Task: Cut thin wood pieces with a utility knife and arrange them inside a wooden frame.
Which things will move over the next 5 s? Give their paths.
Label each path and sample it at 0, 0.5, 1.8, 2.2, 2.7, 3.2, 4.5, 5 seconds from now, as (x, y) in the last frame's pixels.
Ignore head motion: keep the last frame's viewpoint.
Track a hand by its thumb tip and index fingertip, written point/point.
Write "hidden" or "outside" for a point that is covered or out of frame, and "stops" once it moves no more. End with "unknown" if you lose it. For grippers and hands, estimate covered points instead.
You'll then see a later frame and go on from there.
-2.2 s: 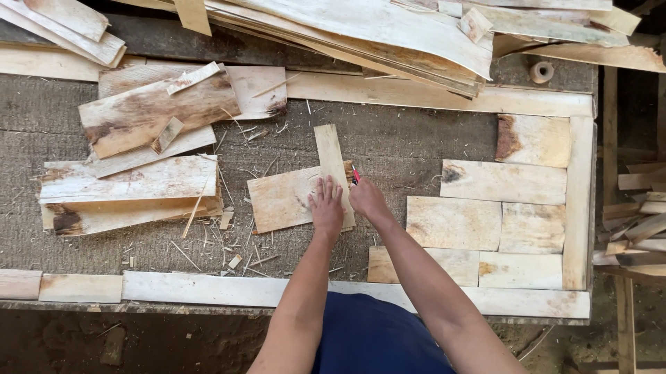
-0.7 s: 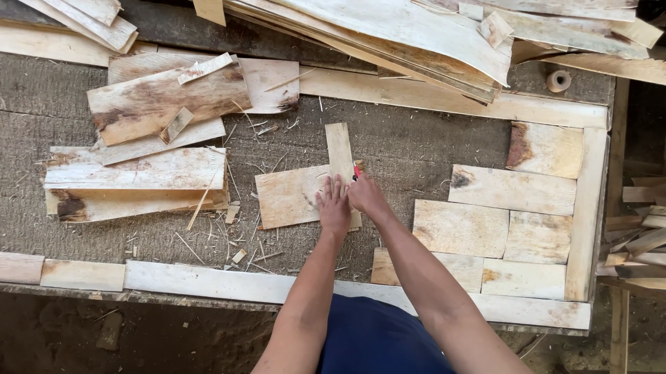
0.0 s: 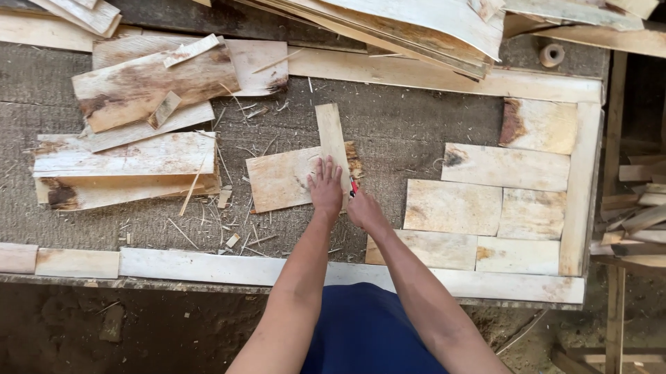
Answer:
red utility knife: (354, 188) (367, 219) (351, 137) (356, 159) (368, 208) (376, 226) (294, 247) (292, 257)
narrow wooden guide strip: (334, 155) (337, 158) (334, 153) (334, 154) (337, 157) (338, 162) (163, 149) (165, 159)
left hand: (345, 192)/(340, 169) (346, 194)/(340, 168) (345, 192)/(339, 168) (341, 194)/(339, 169) (344, 193)/(339, 167) (342, 189)/(334, 163) (213, 162)/(194, 145) (281, 206)/(278, 160)
right hand: (350, 201)/(357, 202) (356, 220)/(362, 222) (339, 162)/(348, 169) (339, 179)/(350, 184) (349, 211)/(356, 216) (348, 220)/(360, 223) (318, 237)/(317, 223) (322, 231)/(330, 225)

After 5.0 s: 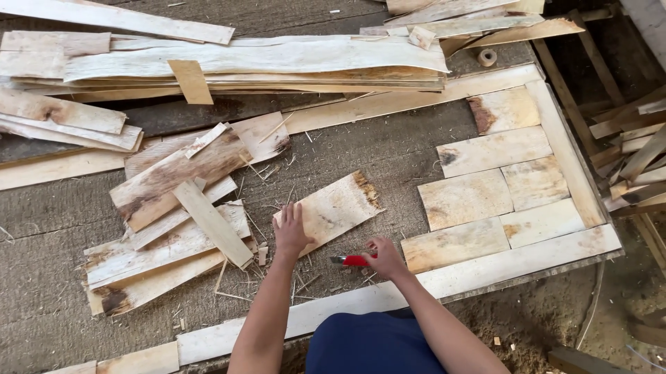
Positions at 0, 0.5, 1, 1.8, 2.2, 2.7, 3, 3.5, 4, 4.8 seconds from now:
red utility knife: (354, 260) (369, 300) stops
wide rectangular veneer sheet: (329, 212) (328, 221) (328, 229) (318, 256) (300, 253) (296, 251) (297, 252) (298, 252) (305, 254) (321, 256)
left hand: (316, 245)/(301, 206) (305, 212)/(301, 213) (316, 205)/(309, 205) (346, 206)/(338, 215) (322, 197)/(317, 210) (317, 192)/(313, 205) (316, 190)/(311, 206) (318, 193)/(312, 208) (332, 196)/(329, 206) (346, 205)/(344, 213)
right hand: (361, 256)/(365, 248) (380, 218)/(383, 214) (372, 190)/(370, 207) (358, 201)/(356, 220) (349, 205)/(345, 229) (350, 209)/(351, 236) (350, 209)/(350, 239) (362, 199)/(356, 224) (343, 210)/(335, 235) (364, 191)/(350, 215)

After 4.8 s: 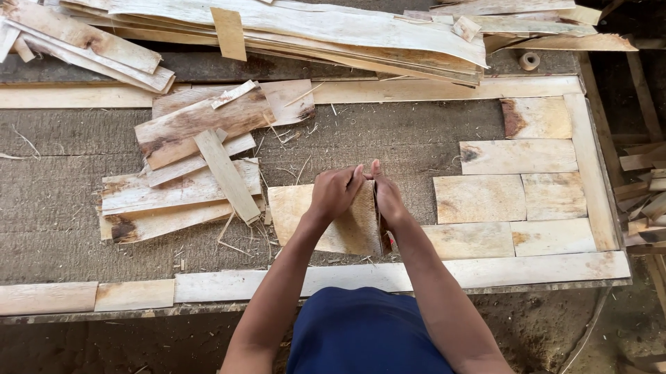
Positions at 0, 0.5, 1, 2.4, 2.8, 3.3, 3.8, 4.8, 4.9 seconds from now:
red utility knife: (389, 241) (389, 241) (389, 241) (327, 167) (317, 168) (318, 177) (286, 135) (250, 93) (249, 93)
wide rectangular veneer sheet: (328, 218) (310, 201) (301, 181) (298, 206) stops
left hand: (361, 171)/(358, 181) (350, 177)/(340, 180) (337, 190)/(352, 180) (324, 229)/(312, 187) stops
right hand: (381, 161)/(363, 184) (353, 200)/(358, 190) (367, 222)/(371, 205) (356, 217)/(363, 220) (356, 220)/(362, 222) (363, 228)/(363, 230) (346, 203)/(352, 207) (330, 185)/(337, 189) (330, 184)/(337, 188)

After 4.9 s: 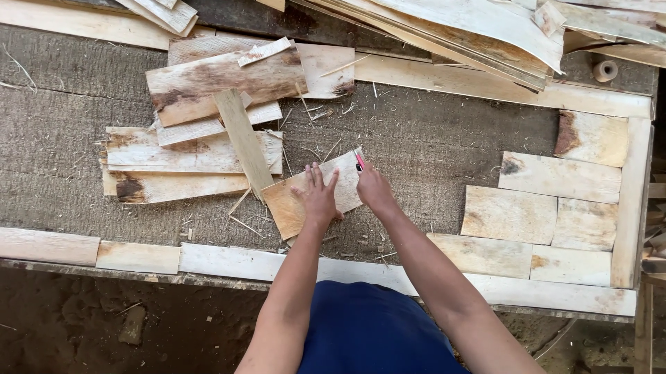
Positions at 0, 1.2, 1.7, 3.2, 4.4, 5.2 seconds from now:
red utility knife: (360, 163) (366, 179) (364, 168) (362, 174) (391, 173) (381, 175)
ragged brown veneer offcut: hidden hidden hidden hidden (370, 174) (269, 148)
right hand: (357, 177)/(363, 181) (367, 194)/(370, 195) (362, 181)/(367, 184) (367, 191)/(366, 191) (374, 191)/(389, 183) (371, 181)/(374, 194)

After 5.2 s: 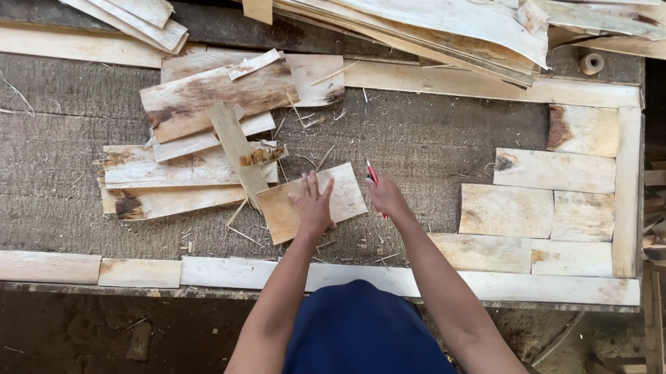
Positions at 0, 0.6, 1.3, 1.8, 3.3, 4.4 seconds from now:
red utility knife: (374, 178) (358, 181) (370, 213) (381, 231) (401, 248) (401, 248)
wide rectangular veneer sheet: (311, 203) (310, 204) (311, 203) (315, 203) (435, 215) (505, 191)
left hand: (334, 229)/(332, 181) (334, 231)/(331, 180) (334, 230)/(331, 181) (340, 228)/(332, 177) (464, 227)/(431, 182) (497, 198)/(473, 185)
right hand: (364, 183)/(368, 197) (351, 190)/(359, 191) (366, 221)/(374, 222) (375, 236)/(382, 240) (495, 222)/(485, 229) (539, 247)/(530, 243)

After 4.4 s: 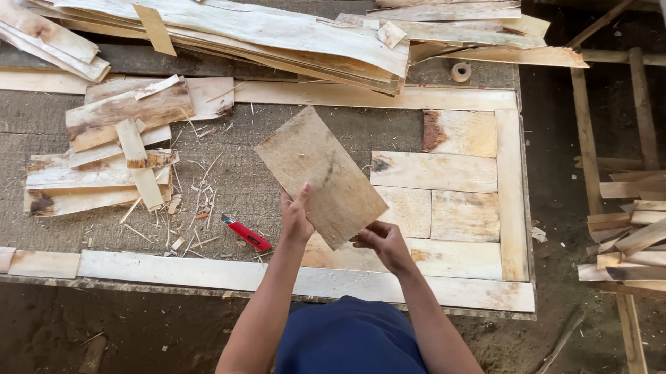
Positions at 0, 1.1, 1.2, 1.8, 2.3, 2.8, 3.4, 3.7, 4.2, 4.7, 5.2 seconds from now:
red utility knife: (247, 233) (247, 233) (247, 233) (229, 233) (280, 211) (255, 235) stops
wide rectangular veneer sheet: (322, 177) (258, 201) (247, 201) (203, 204) (230, 195) (237, 180) (334, 189) (350, 191) (349, 199) (350, 202) (356, 203)
left hand: (309, 182)/(294, 172) (223, 226)/(219, 225) (212, 225)/(208, 225) (165, 229)/(162, 231) (191, 210)/(190, 212) (191, 191)/(186, 188) (305, 194)/(276, 165) (307, 176)/(296, 167) (301, 195)/(286, 174) (285, 174)/(296, 174) (317, 197)/(306, 183)
right hand: (360, 231)/(357, 229) (324, 208)/(322, 208) (313, 225)/(312, 225) (248, 250)/(257, 238) (284, 227)/(292, 227) (264, 244)/(276, 231) (382, 200)/(385, 191) (398, 199)/(398, 190) (396, 200)/(395, 191) (397, 199)/(396, 190) (399, 200)/(402, 195)

